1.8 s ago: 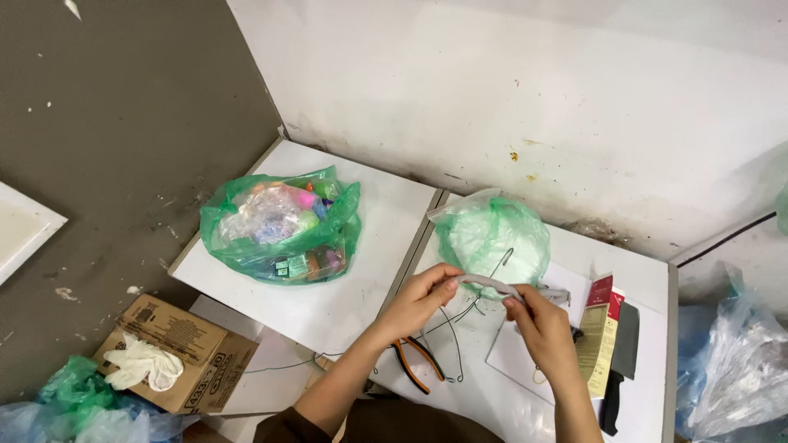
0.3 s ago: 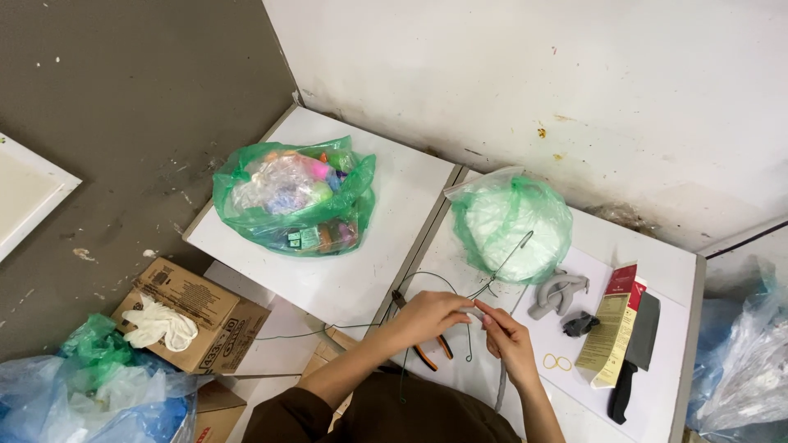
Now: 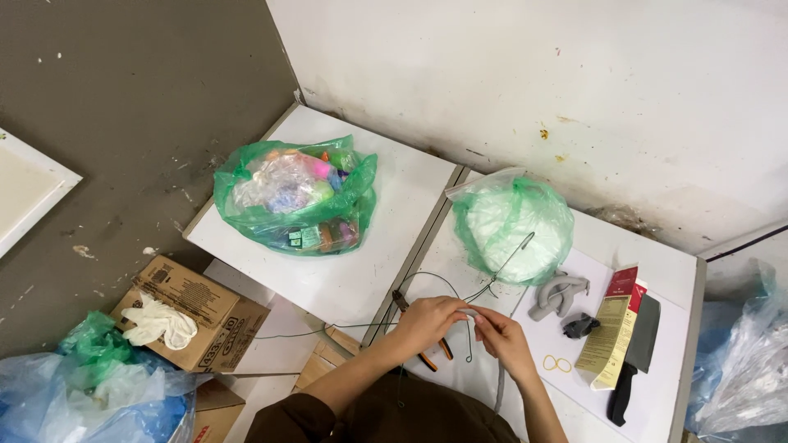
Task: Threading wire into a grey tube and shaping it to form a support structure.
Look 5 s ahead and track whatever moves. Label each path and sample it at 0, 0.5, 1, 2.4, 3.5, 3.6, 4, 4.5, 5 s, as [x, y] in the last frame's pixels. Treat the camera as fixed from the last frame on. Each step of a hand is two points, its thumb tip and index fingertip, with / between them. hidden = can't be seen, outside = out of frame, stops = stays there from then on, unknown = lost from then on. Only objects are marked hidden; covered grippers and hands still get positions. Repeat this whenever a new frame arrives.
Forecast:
grey fabric tube with wire inside: [496, 346] [497, 343] [498, 344] [506, 365] [515, 367] [515, 368] [515, 367] [514, 366] [518, 354]
left hand: [466, 317]/[464, 307] [455, 307]/[450, 311] [467, 321]/[458, 307] [447, 314]/[447, 322] [449, 329]/[447, 323] [451, 329]/[448, 326] [448, 344]/[433, 320] [452, 333]/[443, 316] [447, 333]/[436, 316]
right hand: [478, 318]/[468, 308] [493, 310]/[469, 312] [489, 305]/[473, 326] [459, 316]/[457, 316] [466, 322]/[459, 311] [465, 321]/[460, 313] [466, 319]/[463, 312] [465, 318]/[462, 311] [472, 324]/[467, 302]

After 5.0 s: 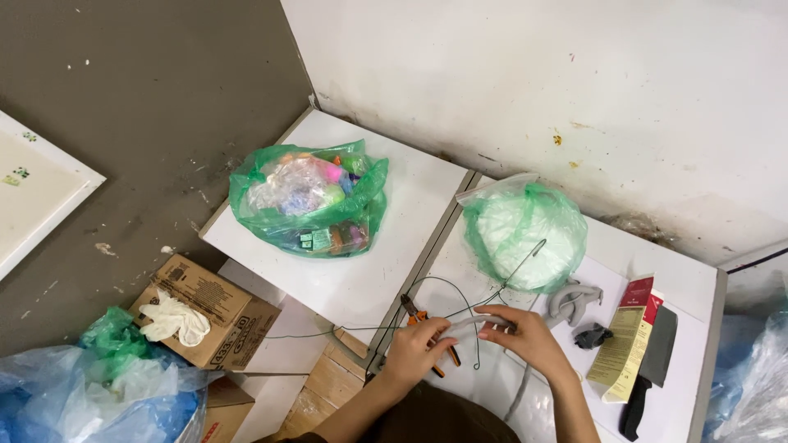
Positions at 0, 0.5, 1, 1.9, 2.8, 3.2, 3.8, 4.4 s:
grey fabric tube with wire inside: [528, 365] [533, 359] [534, 358] [529, 365] [529, 368] [523, 371] [542, 361] [542, 358]
left hand: [456, 341]/[445, 324] [469, 316]/[462, 306] [468, 320]/[465, 302] [463, 300]/[467, 323] [481, 317]/[480, 299] [471, 310]/[467, 313] [474, 299]/[471, 314] [482, 292]/[481, 306]
right hand: [481, 334]/[477, 310] [481, 309]/[479, 303] [494, 314]/[489, 309] [506, 313]/[493, 309] [504, 309]/[493, 316] [492, 311]/[483, 315] [517, 306]/[503, 307] [525, 305]/[509, 289]

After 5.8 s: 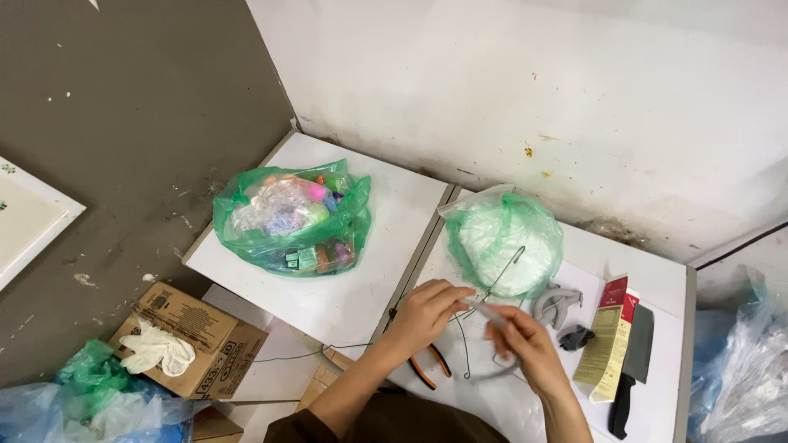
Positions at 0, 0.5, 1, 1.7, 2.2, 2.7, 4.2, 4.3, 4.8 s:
grey fabric tube with wire inside: [507, 335] [476, 331] [442, 338] [486, 342] [484, 333] [480, 378] [332, 316] [327, 327] [393, 330]
left hand: [467, 308]/[472, 292] [450, 296]/[447, 259] [452, 291]/[459, 265] [475, 338]/[484, 315] [484, 319]/[480, 312] [493, 333]/[495, 325] [384, 288]/[386, 293] [386, 296]/[389, 303] [432, 313]/[427, 332]
right hand: [505, 323]/[488, 311] [516, 294]/[479, 272] [498, 319]/[468, 285] [516, 288]/[486, 285] [533, 302]/[505, 306] [559, 312]/[529, 315] [441, 335]/[420, 319] [410, 358]/[404, 340] [452, 344]/[441, 350]

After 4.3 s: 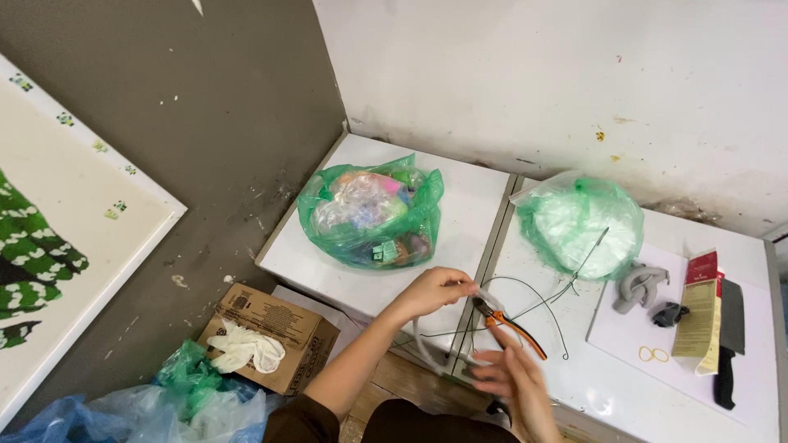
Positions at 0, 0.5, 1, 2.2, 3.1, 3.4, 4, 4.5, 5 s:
grey fabric tube with wire inside: [416, 320] [466, 323] [491, 295] [504, 331] [494, 345] [496, 344] [499, 351] [503, 353] [500, 346]
left hand: [475, 287]/[474, 294] [504, 303]/[499, 323] [523, 308]/[517, 303] [565, 303]/[549, 307] [553, 315]/[554, 309] [550, 319]/[547, 317] [577, 346]/[559, 314] [577, 353]/[578, 315] [542, 310]/[535, 308]
right hand: [507, 346]/[492, 330] [532, 332]/[518, 339] [556, 333]/[533, 335] [572, 325]/[566, 343] [574, 324]/[573, 324] [566, 323]/[566, 323] [563, 329]/[561, 328] [566, 331]/[564, 327] [576, 322]/[570, 322]

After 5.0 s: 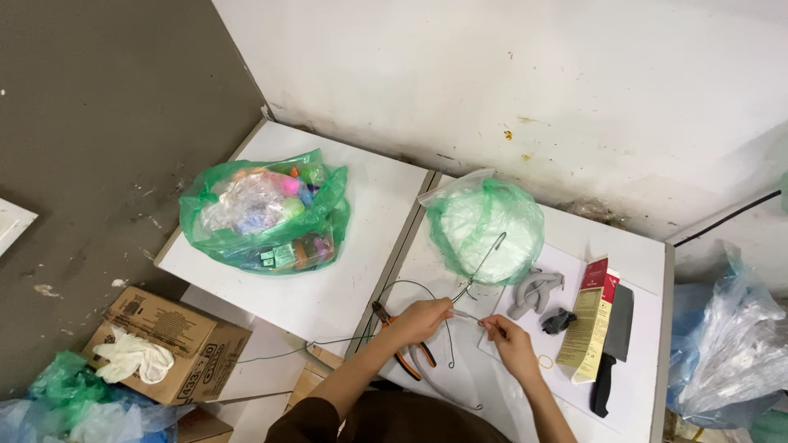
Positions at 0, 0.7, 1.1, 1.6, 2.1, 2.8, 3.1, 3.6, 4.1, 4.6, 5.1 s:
grey fabric tube with wire inside: [410, 349] [442, 337] [417, 325] [400, 328] [426, 329] [431, 311] [431, 310] [415, 309] [408, 272] [397, 313] [391, 298]
left hand: [451, 314]/[447, 311] [473, 299]/[467, 299] [471, 306]/[470, 311] [472, 303]/[482, 286] [479, 300]/[475, 299] [459, 291]/[459, 296] [464, 298]/[464, 289] [470, 321]/[468, 297] [452, 293]/[458, 265] [469, 301]/[473, 289] [482, 320]/[492, 294]
right hand: [487, 325]/[482, 325] [513, 305]/[509, 296] [496, 311]/[492, 306] [498, 304]/[492, 303] [493, 308]/[491, 302] [497, 313]/[493, 305] [497, 311]/[494, 304] [489, 315]/[487, 306] [509, 307]/[498, 306] [497, 312]/[485, 314] [489, 317]/[480, 319]

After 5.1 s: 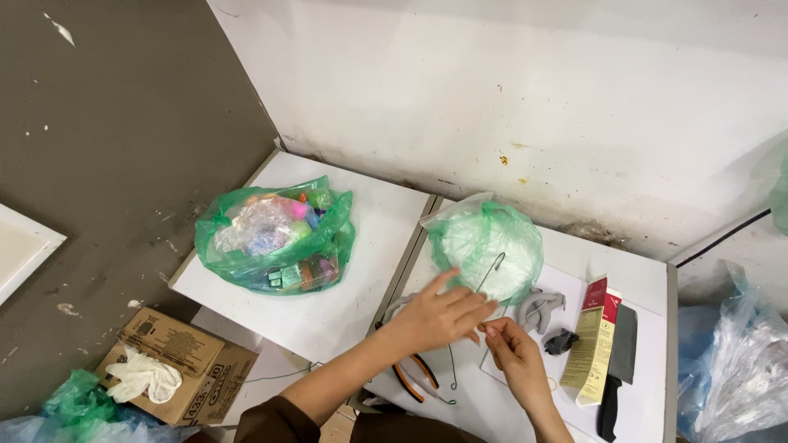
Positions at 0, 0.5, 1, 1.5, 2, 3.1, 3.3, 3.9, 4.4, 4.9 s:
grey fabric tube with wire inside: [393, 310] [408, 304] [399, 304] [447, 254] [426, 258] [425, 273] [453, 256] [464, 265] [460, 305] [465, 300]
left hand: [480, 330]/[489, 304] [469, 336]/[464, 324] [477, 322]/[456, 326] [425, 282]/[443, 276] [454, 278]/[475, 278] [485, 343]/[488, 302] [454, 334]/[448, 294] [475, 275]/[472, 259] [468, 300]/[474, 292] [473, 286]/[480, 279]
right hand: [490, 330]/[481, 333] [475, 339]/[478, 341] [474, 336]/[479, 339] [513, 324]/[516, 329] [495, 348]/[503, 351] [516, 304]/[502, 294] [548, 295]/[524, 291] [527, 300]/[559, 260] [487, 311]/[483, 290] [476, 315]/[479, 296]

